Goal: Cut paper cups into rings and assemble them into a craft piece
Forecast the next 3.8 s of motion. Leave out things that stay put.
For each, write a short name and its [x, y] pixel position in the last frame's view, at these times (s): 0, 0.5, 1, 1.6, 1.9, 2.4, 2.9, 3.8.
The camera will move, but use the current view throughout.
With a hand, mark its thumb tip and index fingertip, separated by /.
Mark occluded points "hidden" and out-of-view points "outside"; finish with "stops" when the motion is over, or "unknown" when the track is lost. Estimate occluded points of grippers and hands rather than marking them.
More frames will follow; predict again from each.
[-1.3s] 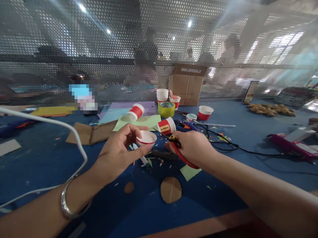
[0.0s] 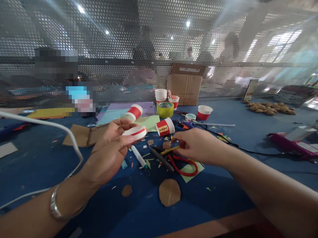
shallow white paper cup base: [135, 134] [144, 144] [142, 152] [143, 152] [142, 153] stops
bottomless red and white paper cup: [165, 127] [166, 125] [205, 99] [204, 110] stops
left hand: [140, 133]/[132, 124] [151, 150]/[143, 138] [143, 158]/[145, 146] [144, 158]/[145, 146] [140, 161]/[145, 145] [131, 143]/[134, 132] [124, 132]/[118, 120] [129, 118]/[124, 120]
right hand: [176, 147]/[175, 144] [172, 126]/[173, 128] [209, 101]/[208, 103] [208, 105]/[210, 104] [204, 106]/[203, 107] [142, 113]/[144, 109] [133, 113]/[135, 113] [178, 149]/[176, 148]

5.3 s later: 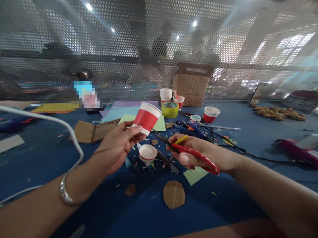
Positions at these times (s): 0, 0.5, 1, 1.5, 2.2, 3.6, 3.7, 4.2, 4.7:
scissors with red and yellow handles: [178, 146] [178, 146] [179, 147] [180, 147] [178, 146] [176, 152] [176, 152] [176, 154] [176, 154]
red and white paper cup: [147, 119] [149, 120] [151, 120] [154, 120] [164, 124] stops
left hand: [144, 125]/[141, 125] [145, 126]/[143, 127] [149, 126]/[146, 127] [151, 126]/[150, 125] [157, 133]/[156, 125] [158, 135]/[151, 121] [158, 135]/[150, 122] [157, 135]/[152, 132] [158, 136]/[152, 131]
right hand: [176, 161]/[177, 158] [173, 161]/[177, 157] [168, 161]/[183, 158] [165, 157]/[187, 163] [164, 157]/[179, 160] [156, 157]/[180, 166] [155, 158]/[178, 165] [158, 158]/[170, 162] [156, 157]/[176, 163]

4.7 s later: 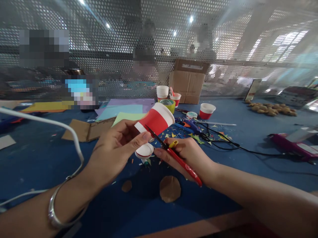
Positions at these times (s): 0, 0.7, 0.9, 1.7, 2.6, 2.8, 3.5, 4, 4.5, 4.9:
left hand: [152, 132]/[147, 127] [149, 129]/[148, 123] [148, 128]/[146, 123] [151, 135]/[146, 122] [152, 133]/[149, 133] [152, 133]/[149, 133] [150, 134]/[142, 125] [149, 134]/[140, 122] [153, 141]/[145, 132] [146, 129]/[140, 124]

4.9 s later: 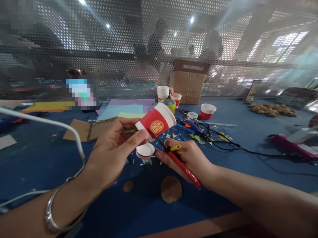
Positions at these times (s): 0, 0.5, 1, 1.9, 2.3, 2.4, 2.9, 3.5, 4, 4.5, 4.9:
left hand: [148, 130]/[142, 124] [153, 139]/[143, 129] [147, 127]/[142, 120] [148, 133]/[141, 127] [151, 136]/[142, 128] [150, 135]/[140, 127] [154, 138]/[146, 132] [153, 140]/[146, 132] [152, 129]/[147, 130] [154, 135]/[146, 130] [157, 137]/[149, 130]

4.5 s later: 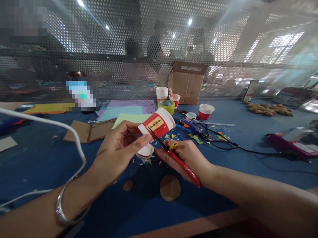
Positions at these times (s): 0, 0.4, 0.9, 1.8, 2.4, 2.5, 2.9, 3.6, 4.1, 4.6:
scissors with red and yellow handles: [170, 151] [170, 152] [171, 153] [171, 153] [171, 153] [171, 153] [170, 151] [168, 147] stops
red and white paper cup: [158, 124] [159, 125] [158, 125] [159, 124] [159, 124] [159, 123] [158, 122] [155, 115] stops
left hand: [152, 135]/[145, 131] [155, 137]/[147, 131] [153, 142]/[145, 129] [154, 137]/[147, 135] [156, 141]/[149, 134] [156, 140]/[148, 134] [155, 140]/[149, 136] [149, 137]/[145, 128] [147, 136]/[142, 125] [145, 138]/[140, 126]
right hand: [152, 153]/[170, 160] [151, 153]/[169, 160] [152, 155]/[168, 160] [154, 155]/[170, 161] [155, 154]/[170, 161] [154, 154]/[169, 161] [153, 152]/[166, 158] [153, 152]/[163, 152] [149, 150]/[163, 152] [149, 151]/[159, 152]

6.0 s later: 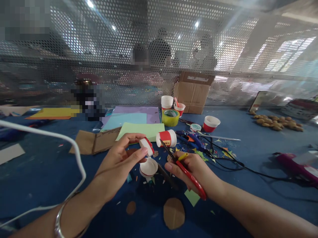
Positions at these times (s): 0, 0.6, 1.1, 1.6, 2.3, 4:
scissors with red and yellow handles: [179, 163] [174, 174] [175, 175] [177, 178] [178, 177] hidden
shallow white paper cup base: [147, 147] [152, 155] [153, 155] [153, 156] [152, 154] [140, 149]
left hand: [148, 145]/[145, 137] [154, 156]/[150, 146] [157, 160]/[148, 147] [153, 156]/[146, 148] [157, 158]/[145, 147] [139, 143]/[142, 138]
right hand: [162, 167]/[174, 171] [160, 181]/[171, 173] [162, 178]/[168, 172] [164, 175]/[170, 174] [168, 171]/[174, 176] unknown

